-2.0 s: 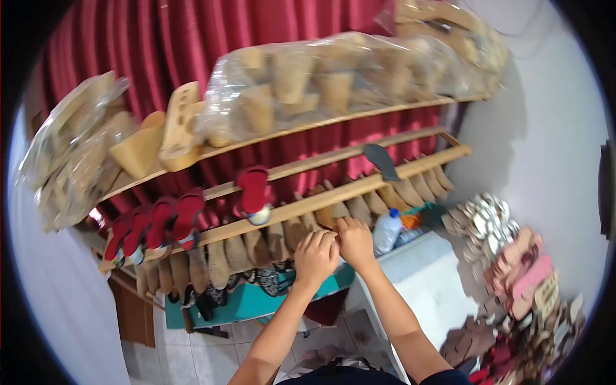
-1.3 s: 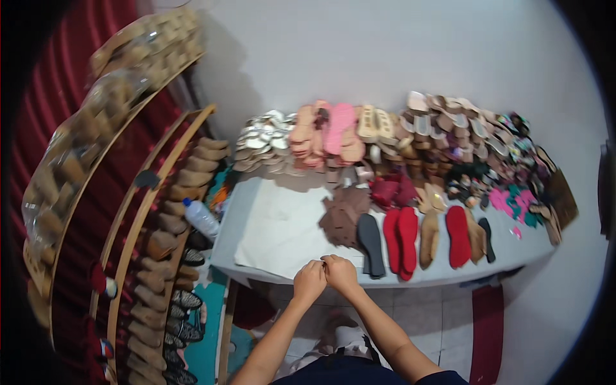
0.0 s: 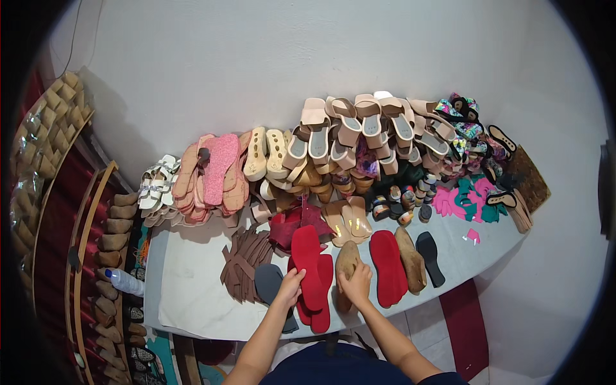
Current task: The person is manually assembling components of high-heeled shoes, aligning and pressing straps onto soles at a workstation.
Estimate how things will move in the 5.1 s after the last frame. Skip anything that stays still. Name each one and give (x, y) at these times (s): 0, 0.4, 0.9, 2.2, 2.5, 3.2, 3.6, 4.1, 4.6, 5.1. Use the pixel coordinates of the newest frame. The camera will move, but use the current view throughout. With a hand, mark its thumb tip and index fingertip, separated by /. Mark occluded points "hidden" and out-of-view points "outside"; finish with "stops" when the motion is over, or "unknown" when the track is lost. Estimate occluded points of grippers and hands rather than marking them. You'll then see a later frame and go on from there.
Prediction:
red insole: (309, 266) (310, 268) (306, 273) (292, 271) (292, 274) hidden hidden hidden hidden hidden
wooden shoe last: (346, 272) (346, 274) (346, 274) (304, 274) (305, 282) (331, 282) (333, 268) (324, 268) (321, 268) (304, 271)
left hand: (303, 269)/(308, 268) (307, 272)/(307, 264) (302, 274)/(301, 266) (294, 272)/(302, 269) (294, 276)/(318, 285) (323, 288)/(342, 292) (323, 286)/(343, 288) (314, 283)/(341, 282) (313, 274)/(335, 277) (297, 280)/(320, 284)
right hand: (339, 277)/(358, 259) (342, 284)/(359, 264) (343, 284)/(359, 264) (306, 281)/(320, 262) (332, 250)/(323, 251) (338, 253)/(326, 244) (339, 238)/(326, 230) (327, 240)/(313, 232) (325, 241)/(313, 234) (314, 241)/(309, 240)

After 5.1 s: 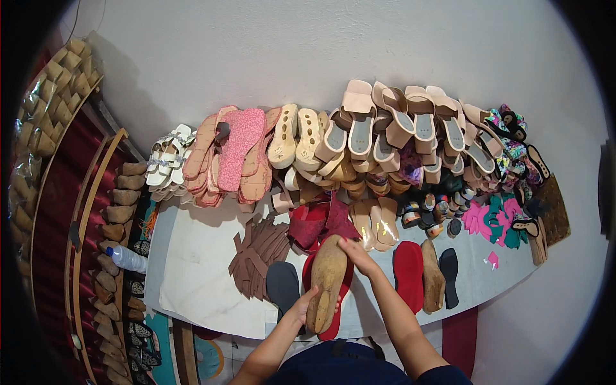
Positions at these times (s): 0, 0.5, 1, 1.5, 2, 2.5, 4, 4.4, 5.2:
wooden shoe last: (325, 281) (305, 283) (304, 289) (296, 295) (300, 294) (316, 304) (311, 308) (309, 301) (311, 302)
maroon patterned shoe strap: (339, 221) (341, 225) (351, 257) (351, 268) (354, 250) (316, 265) (309, 278) (315, 283) (318, 280)
left hand: (314, 284)/(337, 290) (291, 284)/(316, 290) (291, 293)/(314, 301) (283, 297)/(308, 304) (289, 296)/(311, 302) (314, 307)/(315, 290) (311, 307)/(309, 286) (305, 306)/(306, 285) (305, 309)/(311, 294)
right hand: (339, 244)/(333, 240) (354, 227)/(356, 227) (368, 259)/(370, 248) (357, 284)/(373, 271) (354, 254)/(364, 240) (308, 270)/(318, 249) (302, 285)/(312, 268) (328, 288)/(334, 258) (341, 277)/(341, 259)

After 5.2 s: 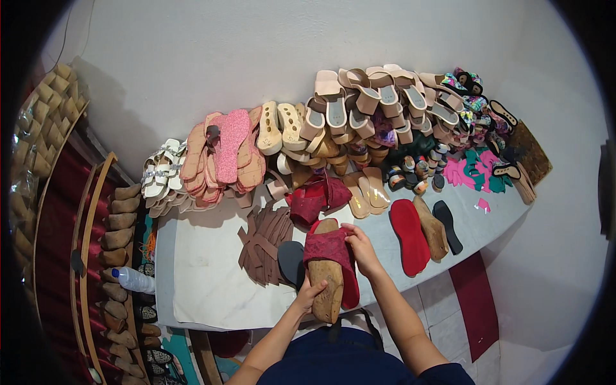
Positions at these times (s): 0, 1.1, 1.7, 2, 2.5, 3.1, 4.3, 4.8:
red insole: (317, 227) (320, 231) (315, 226) (323, 220) hidden hidden (319, 250) (319, 248)
maroon patterned shoe strap: (328, 246) (330, 251) (324, 243) (331, 239) (331, 245) (327, 253) (334, 261) (332, 256)
left hand: (323, 278)/(324, 267) (321, 284)/(338, 281) (319, 277)/(328, 270) (316, 275)/(343, 275) (338, 280)/(327, 261) (343, 285)/(312, 260) (329, 279)/(292, 250) (332, 277)/(299, 249)
right hand: (348, 239)/(344, 224) (340, 222)/(341, 218) (342, 217)/(342, 212) (355, 220)/(354, 216) (342, 224)/(350, 211) (320, 244)/(322, 231) (335, 261)/(334, 240) (344, 248)/(339, 233)

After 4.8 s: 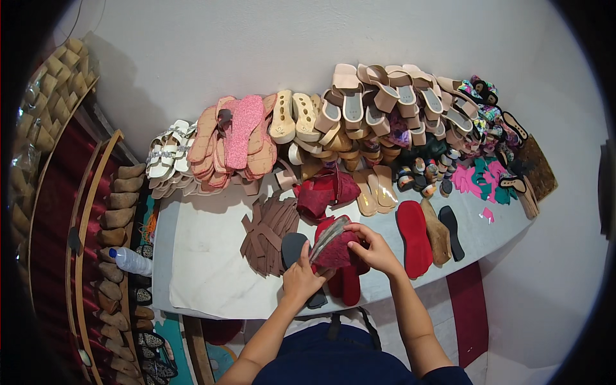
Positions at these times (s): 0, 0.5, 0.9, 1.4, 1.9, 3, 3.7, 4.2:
wooden shoe last: (328, 269) (329, 272) (331, 272) (344, 276) (355, 269) (362, 250) (363, 251) (371, 245)
maroon patterned shoe strap: (337, 251) (333, 251) (330, 251) (341, 252) (354, 240) (368, 222) (370, 217) (371, 217)
left hand: (334, 273)/(303, 242) (331, 277)/(318, 246) (334, 276)/(317, 245) (349, 283)/(329, 249) (361, 272)/(339, 240) (354, 255)/(364, 246) (354, 253)/(375, 251) (361, 252)/(375, 245)
right hand: (350, 245)/(346, 229) (349, 243)/(344, 233) (344, 243)/(340, 231) (349, 240)/(351, 234) (363, 227)/(362, 214) (394, 209)/(383, 213) (389, 203)/(380, 207) (393, 200)/(378, 208)

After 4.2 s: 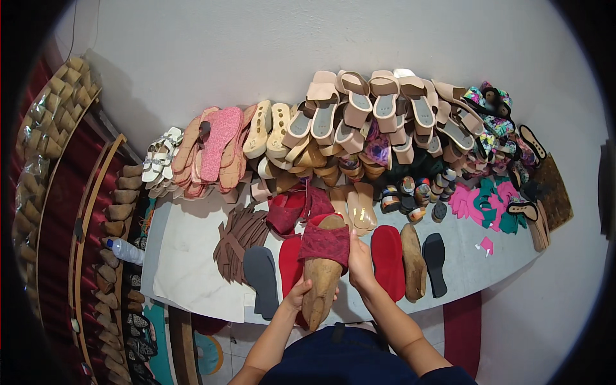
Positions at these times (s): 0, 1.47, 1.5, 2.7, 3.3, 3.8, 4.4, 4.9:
wooden shoe last: (322, 272) (324, 275) (324, 275) (332, 277) (325, 271) (321, 269) (332, 271) (337, 271)
maroon patterned shoe strap: (325, 244) (331, 242) (332, 242) (340, 246) (333, 241) (323, 237) (334, 241) (341, 242)
left hand: (306, 279)/(332, 272) (299, 273)/(340, 279) (299, 272)/(340, 279) (304, 272)/(347, 288) (297, 268)/(337, 281) (305, 272)/(335, 272) (328, 276)/(335, 270) (334, 277)/(340, 271)
right hand: (353, 229)/(337, 234) (360, 233)/(345, 230) (359, 232)/(345, 228) (356, 223)/(331, 210) (355, 219)/(332, 216) (369, 213)/(344, 229) (360, 218)/(341, 224) (371, 216)/(351, 226)

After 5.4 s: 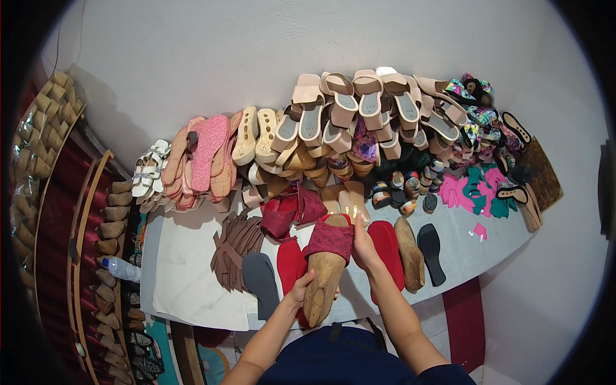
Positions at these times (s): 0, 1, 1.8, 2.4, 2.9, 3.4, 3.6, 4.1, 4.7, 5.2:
red insole: (325, 219) (282, 209) (263, 209) (235, 214) (243, 273) (267, 282) (284, 281) (308, 267) (336, 260) (327, 260)
wooden shoe last: (326, 269) (298, 262) (281, 264) (254, 274) (337, 270) stops
maroon patterned shoe strap: (330, 240) (288, 229) (273, 232) (239, 232) (235, 244) (261, 251) (282, 252) (311, 239) (329, 235) (318, 239)
left hand: (310, 269)/(336, 273) (298, 264)/(305, 259) (245, 246)/(255, 242) (221, 233)/(253, 230) (208, 245)/(249, 238) (236, 249)/(281, 246) (255, 247)/(296, 248) (303, 271)/(301, 266) (334, 272)/(325, 254) (317, 259)/(331, 260)
right hand: (360, 214)/(335, 217) (312, 265)/(323, 239) (281, 291)/(289, 263) (268, 305)/(278, 269) (330, 285)/(353, 262) (309, 279)/(315, 272) (299, 273)/(296, 280) (321, 263)/(315, 264) (341, 256)/(347, 258) (331, 280)/(328, 261)

